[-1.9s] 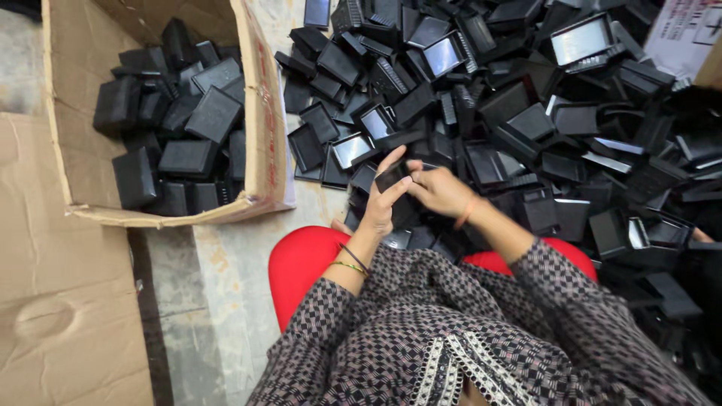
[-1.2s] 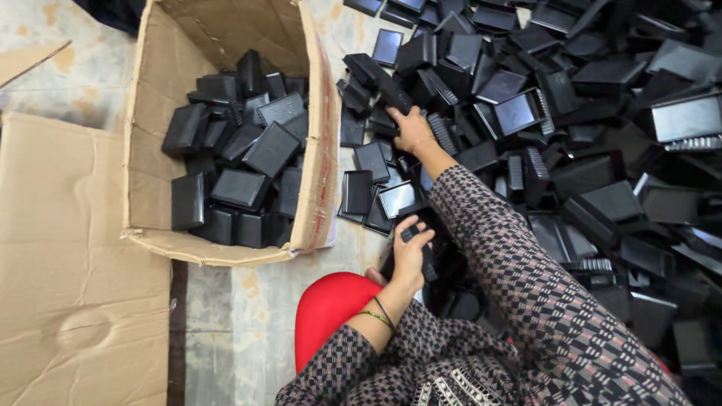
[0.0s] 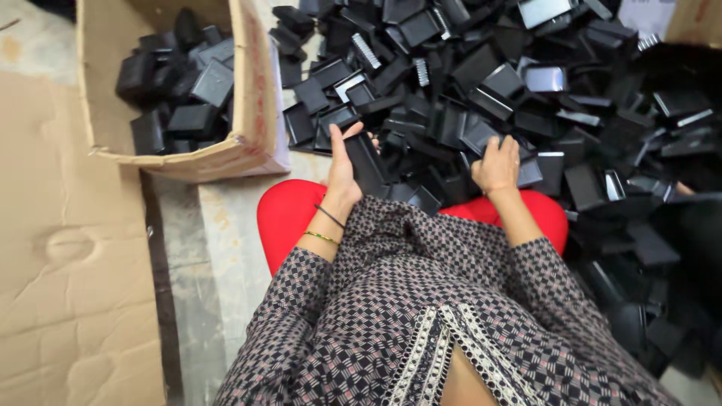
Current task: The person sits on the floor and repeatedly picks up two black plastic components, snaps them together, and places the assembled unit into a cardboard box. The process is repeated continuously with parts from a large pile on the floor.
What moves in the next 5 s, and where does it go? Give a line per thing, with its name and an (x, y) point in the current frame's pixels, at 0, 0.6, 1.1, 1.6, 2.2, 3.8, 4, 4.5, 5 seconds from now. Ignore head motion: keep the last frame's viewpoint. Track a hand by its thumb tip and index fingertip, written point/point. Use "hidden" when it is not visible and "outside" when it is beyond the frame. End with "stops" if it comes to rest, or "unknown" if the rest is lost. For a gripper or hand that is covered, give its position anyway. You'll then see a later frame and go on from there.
black plastic case half: (367, 161) (389, 155) (372, 172) hidden hidden hidden hidden hidden hidden
black plastic case lid: (479, 135) (399, 160) (375, 172) (211, 81) hidden hidden hidden hidden hidden
black plastic case half: hidden (484, 134) (484, 134) (481, 136) (344, 173) hidden hidden hidden hidden
black plastic case half: hidden hidden hidden hidden hidden (497, 152) (485, 167) (354, 191) (408, 154)
black plastic case lid: hidden hidden hidden hidden hidden hidden hidden (473, 100) (419, 149)
left hand: (332, 129)/(362, 124) (368, 132)/(389, 127) (383, 167)/(371, 131) (165, 56)/(92, 27) (327, 152)/(321, 142) unknown
right hand: (471, 159)/(489, 139) (391, 184)/(400, 152) (392, 183)/(387, 167) (485, 150)/(489, 148) (420, 112)/(429, 98) (503, 162)/(505, 156) (483, 165)/(488, 162) (459, 104)/(461, 91) (411, 180)/(443, 144)

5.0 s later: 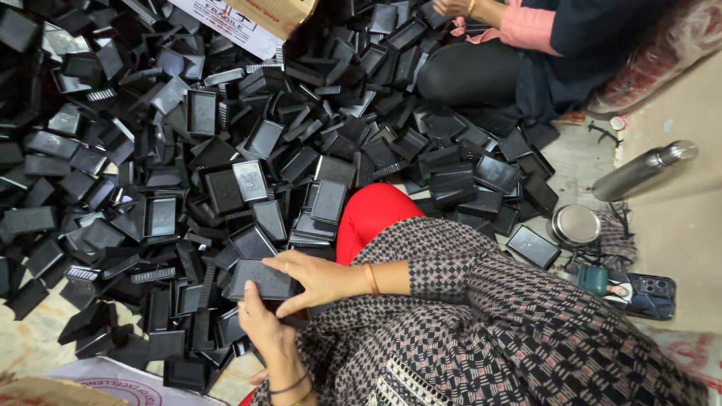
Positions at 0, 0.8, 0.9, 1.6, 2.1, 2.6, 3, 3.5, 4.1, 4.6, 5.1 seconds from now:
black plastic case half: (262, 289) (266, 343) (211, 391) hidden hidden hidden hidden hidden hidden hidden hidden
black plastic case lid: (262, 279) (266, 338) (211, 385) outside hidden hidden hidden hidden hidden hidden hidden
black plastic case half: hidden hidden hidden (309, 266) (269, 341) (292, 314) (269, 319) (258, 329) outside hidden hidden
black plastic case lid: hidden hidden hidden hidden (296, 239) (274, 283) (268, 313) (257, 326) outside hidden hidden
black plastic case half: hidden hidden hidden (259, 141) (259, 141) (259, 141) (259, 141) (259, 141) (259, 142) (285, 165) (282, 316)
left hand: (243, 288)/(256, 279) (230, 345)/(240, 350) outside (279, 284)/(304, 272) (240, 325)/(234, 319) (249, 300)/(259, 282) (208, 340)/(232, 299) (244, 323)/(212, 315) outside (214, 310)/(177, 319) (264, 311)/(250, 290)
right hand: (282, 305)/(266, 259) (292, 346)/(290, 326) (306, 329)/(289, 316) (321, 268)/(316, 253) (297, 245)/(286, 229) (289, 311)/(271, 278) (291, 332)/(263, 306) (285, 335)/(259, 309) (277, 180)/(268, 158) (293, 171)/(292, 152) (306, 299)/(302, 300)

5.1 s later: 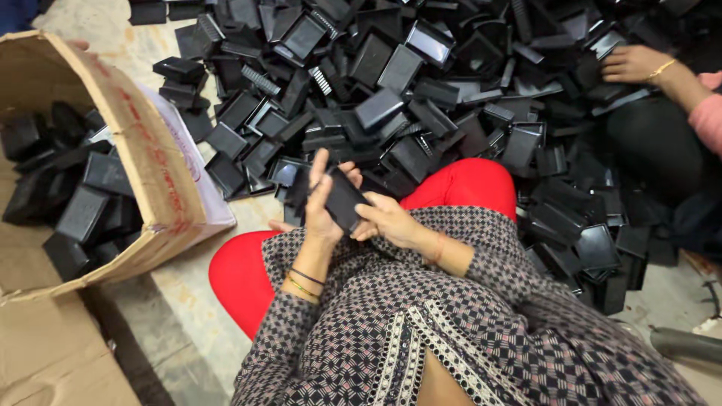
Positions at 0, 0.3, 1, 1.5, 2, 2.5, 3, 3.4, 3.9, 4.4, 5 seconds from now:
black plastic case half: (344, 200) (325, 211) (339, 200) (328, 216) hidden hidden hidden hidden hidden hidden hidden
black plastic case lid: (379, 108) (370, 111) (343, 195) (328, 212) hidden hidden hidden hidden hidden hidden hidden
black plastic case half: hidden hidden hidden hidden (450, 131) (331, 196) (334, 205) (377, 157) (346, 171) (279, 205) hidden
black plastic case lid: hidden hidden hidden hidden hidden hidden (444, 89) (386, 147) (348, 167) (282, 205) hidden
left hand: (326, 184)/(325, 159) (310, 182)/(311, 167) (297, 167)/(325, 159) (297, 181)/(300, 196) unknown
right hand: (360, 204)/(353, 201) (371, 127)/(362, 98) (354, 227)/(351, 186) (339, 225)/(335, 200) (427, 100)/(435, 105) (342, 209)/(340, 206) (431, 100)/(439, 98) (382, 164)/(390, 131) (356, 197)/(354, 167) (328, 205)/(325, 188) (339, 199)/(339, 195)

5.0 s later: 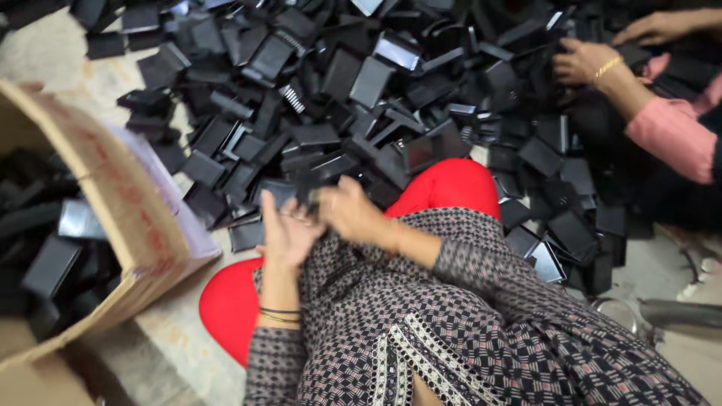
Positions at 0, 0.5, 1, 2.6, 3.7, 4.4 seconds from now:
black plastic case half: (310, 197) (295, 229) (333, 210) hidden hidden hidden
black plastic case lid: hidden (414, 101) (340, 184) hidden hidden hidden
black plastic case half: hidden hidden hidden (343, 213) (343, 212) (329, 209)
black plastic case lid: hidden hidden hidden hidden (348, 171) (333, 206)
left hand: (263, 195)/(284, 203) (270, 208)/(278, 196) (322, 181)/(327, 182) (327, 197)/(296, 159) (328, 180)/(330, 178) (288, 192)/(310, 178)
right hand: (325, 214)/(325, 210) (423, 93)/(425, 91) (347, 209)/(355, 176) (357, 186)/(358, 181) (353, 200)/(361, 166) (344, 229)/(337, 201)

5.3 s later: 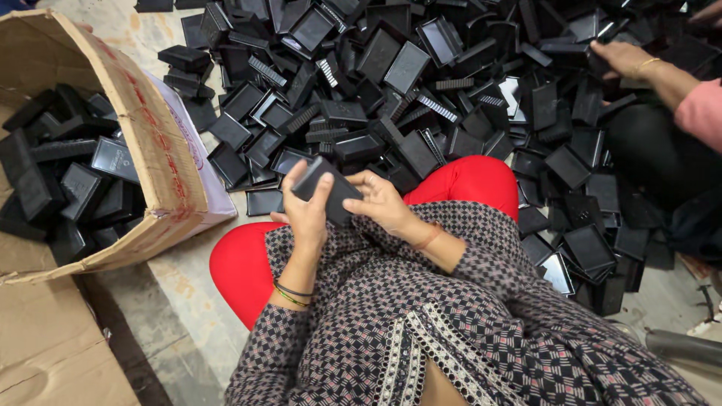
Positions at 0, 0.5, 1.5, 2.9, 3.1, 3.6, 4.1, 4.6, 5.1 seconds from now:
black plastic case half: hidden (388, 133) (361, 171) hidden hidden hidden hidden hidden hidden
black plastic case half: hidden hidden hidden (420, 138) (401, 147) (335, 198) (327, 207) (369, 194) (351, 162)
black plastic case lid: hidden hidden hidden hidden hidden hidden (452, 85) (394, 165) (355, 158)
left hand: (325, 182)/(307, 164) (170, 164)/(152, 160) (359, 147)/(361, 133) unknown
right hand: (346, 204)/(341, 181) (382, 138)/(389, 129) (370, 178)/(372, 154) (420, 142)/(430, 133) (410, 147)/(417, 136) (446, 106)/(462, 108) (458, 85)/(470, 59) (395, 145)/(392, 130) (360, 182)/(363, 149)

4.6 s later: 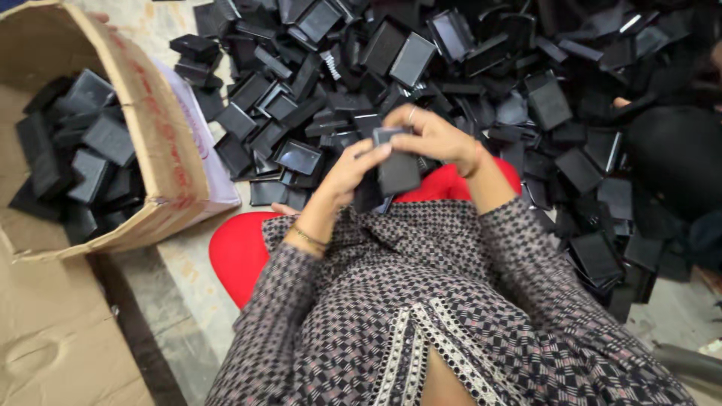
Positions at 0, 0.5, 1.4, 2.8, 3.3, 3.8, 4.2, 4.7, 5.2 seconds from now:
black plastic case half: (370, 189) (352, 157) (358, 162) hidden hidden hidden hidden hidden hidden
black plastic case lid: (396, 161) (356, 153) (361, 161) hidden hidden hidden hidden hidden hidden
black plastic case half: hidden hidden hidden (312, 181) (367, 173) (348, 163) (331, 175) (144, 157) hidden
black plastic case lid: hidden hidden hidden hidden (374, 143) (353, 159) (336, 170) (149, 155) (110, 141)
black plastic case half: hidden hidden hidden hidden hidden hidden hidden (372, 105) (372, 149)
left hand: (376, 149)/(381, 149) (303, 130)/(340, 117) (337, 141)/(342, 125) (310, 167)/(300, 151) (358, 138)/(366, 136) (305, 133)/(335, 125) (326, 162)/(314, 134) (166, 149)/(139, 120) (353, 154)/(344, 123)
right hand: (397, 141)/(395, 125) (360, 178)/(364, 144) (357, 188)/(361, 154) (463, 108)/(473, 103) (383, 141)/(387, 120) (352, 187)/(353, 147) (352, 191)/(347, 159) (372, 128)/(367, 112) (389, 137)/(380, 127)

